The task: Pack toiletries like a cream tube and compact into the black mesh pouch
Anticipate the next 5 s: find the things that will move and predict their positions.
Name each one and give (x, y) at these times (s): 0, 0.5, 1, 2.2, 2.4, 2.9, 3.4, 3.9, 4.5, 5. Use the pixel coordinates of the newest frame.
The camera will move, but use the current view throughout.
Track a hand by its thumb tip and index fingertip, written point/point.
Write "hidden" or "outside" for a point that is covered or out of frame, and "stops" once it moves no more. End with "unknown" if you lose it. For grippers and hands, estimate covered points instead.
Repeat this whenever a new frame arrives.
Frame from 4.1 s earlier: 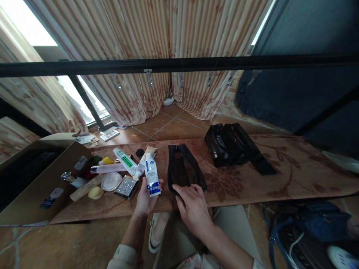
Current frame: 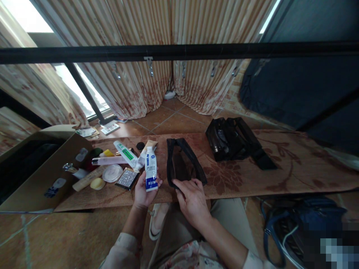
left hand: (146, 172)/(155, 168) (158, 179)/(156, 171) (160, 181)/(157, 170) (148, 171)/(157, 168) stops

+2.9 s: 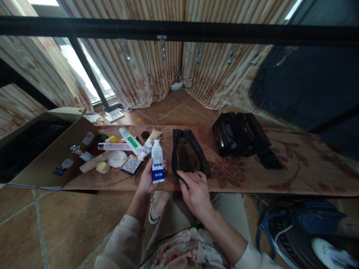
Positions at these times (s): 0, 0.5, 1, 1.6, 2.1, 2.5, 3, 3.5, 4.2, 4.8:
white and blue cream tube: (158, 162) (157, 162) (157, 162) (158, 161) (157, 162) (158, 163) (158, 167) (158, 169) stops
left hand: (152, 160)/(161, 158) (152, 160)/(162, 158) (152, 159)/(161, 158) (152, 159)/(161, 158) (153, 159)/(161, 158) (154, 160)/(160, 161) (161, 165)/(160, 164) (161, 164)/(160, 162) (161, 172)/(160, 156) (152, 159)/(161, 156)

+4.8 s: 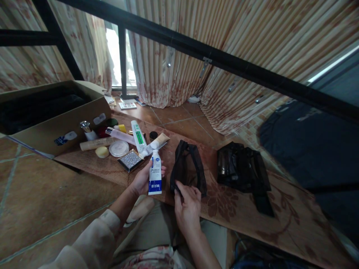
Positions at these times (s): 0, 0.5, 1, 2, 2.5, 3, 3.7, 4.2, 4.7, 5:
white and blue cream tube: (155, 173) (155, 173) (154, 173) (160, 164) (159, 172) stops
black mesh pouch: (188, 168) (188, 168) (189, 169) (191, 190) (188, 177) (185, 179) (185, 175) (188, 177) (178, 174) (185, 179)
left hand: (153, 161)/(163, 161) (154, 162)/(162, 162) (155, 163)/(162, 161) (174, 172)/(174, 160) (174, 173)/(179, 168) (174, 183)/(177, 172) (191, 206)/(199, 201) (192, 221)/(193, 215) (180, 202)/(179, 199) (182, 204)/(180, 201)
right hand: (179, 192)/(174, 183) (179, 193)/(174, 183) (183, 195)/(177, 186) (218, 194)/(214, 193) (210, 189)/(216, 178) unknown

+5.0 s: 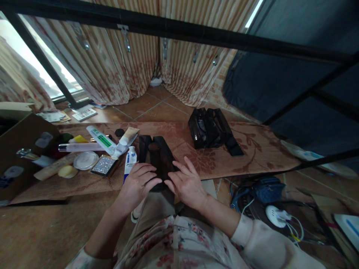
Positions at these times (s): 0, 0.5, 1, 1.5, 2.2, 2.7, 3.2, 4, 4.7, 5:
white and blue cream tube: (130, 163) (130, 163) (127, 161) (133, 162) (137, 155) (139, 154) (149, 156) (147, 158) (148, 161) (149, 163)
black mesh pouch: (156, 159) (165, 154) (162, 157) (164, 157) (166, 153) (167, 152) (170, 152) stops
left hand: (160, 180)/(159, 179) (163, 169)/(161, 174) (133, 168)/(131, 161) (134, 164)/(136, 163) (135, 162)/(146, 156) (135, 159)/(147, 153) (154, 165)/(142, 147) (152, 165)/(143, 148) (152, 167)/(145, 151) (153, 167)/(148, 152)
right hand: (167, 183)/(167, 177) (161, 180)/(164, 173) (164, 178)/(160, 182) (165, 180)/(161, 183) (164, 179)/(158, 181) (162, 180)/(157, 181) stops

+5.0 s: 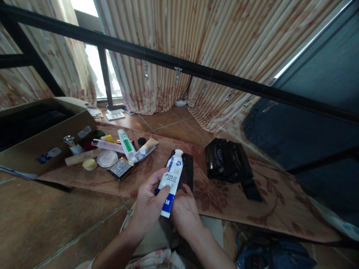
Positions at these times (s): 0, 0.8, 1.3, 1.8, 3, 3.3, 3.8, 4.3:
right hand: (170, 202)/(165, 199) (170, 202)/(165, 200) (169, 202)/(163, 198) (169, 202)/(164, 197) (169, 203)/(164, 197) (168, 203)/(164, 197) (168, 203)/(163, 197) (165, 209)/(163, 201)

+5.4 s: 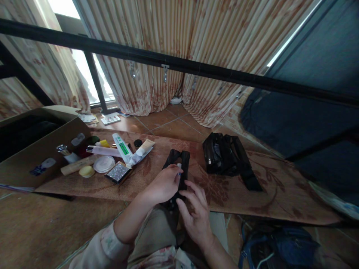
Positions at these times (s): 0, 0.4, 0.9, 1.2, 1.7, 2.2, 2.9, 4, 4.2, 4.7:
glittery square compact: (118, 173) (121, 173) (118, 174) (124, 178) (143, 175) (147, 171) (144, 169) stops
left hand: (179, 176)/(186, 177) (131, 173)/(128, 163) (123, 179)/(108, 166) (129, 183)/(114, 170) (133, 176)/(145, 173) (140, 170)/(156, 169) (135, 169)/(152, 168) (137, 172)/(149, 168) stops
right hand: (181, 201)/(179, 195) (177, 203)/(178, 193) (178, 199)/(180, 186) (182, 191)/(183, 180) (185, 188)/(185, 178) (187, 191)/(192, 177) (187, 194)/(187, 187) stops

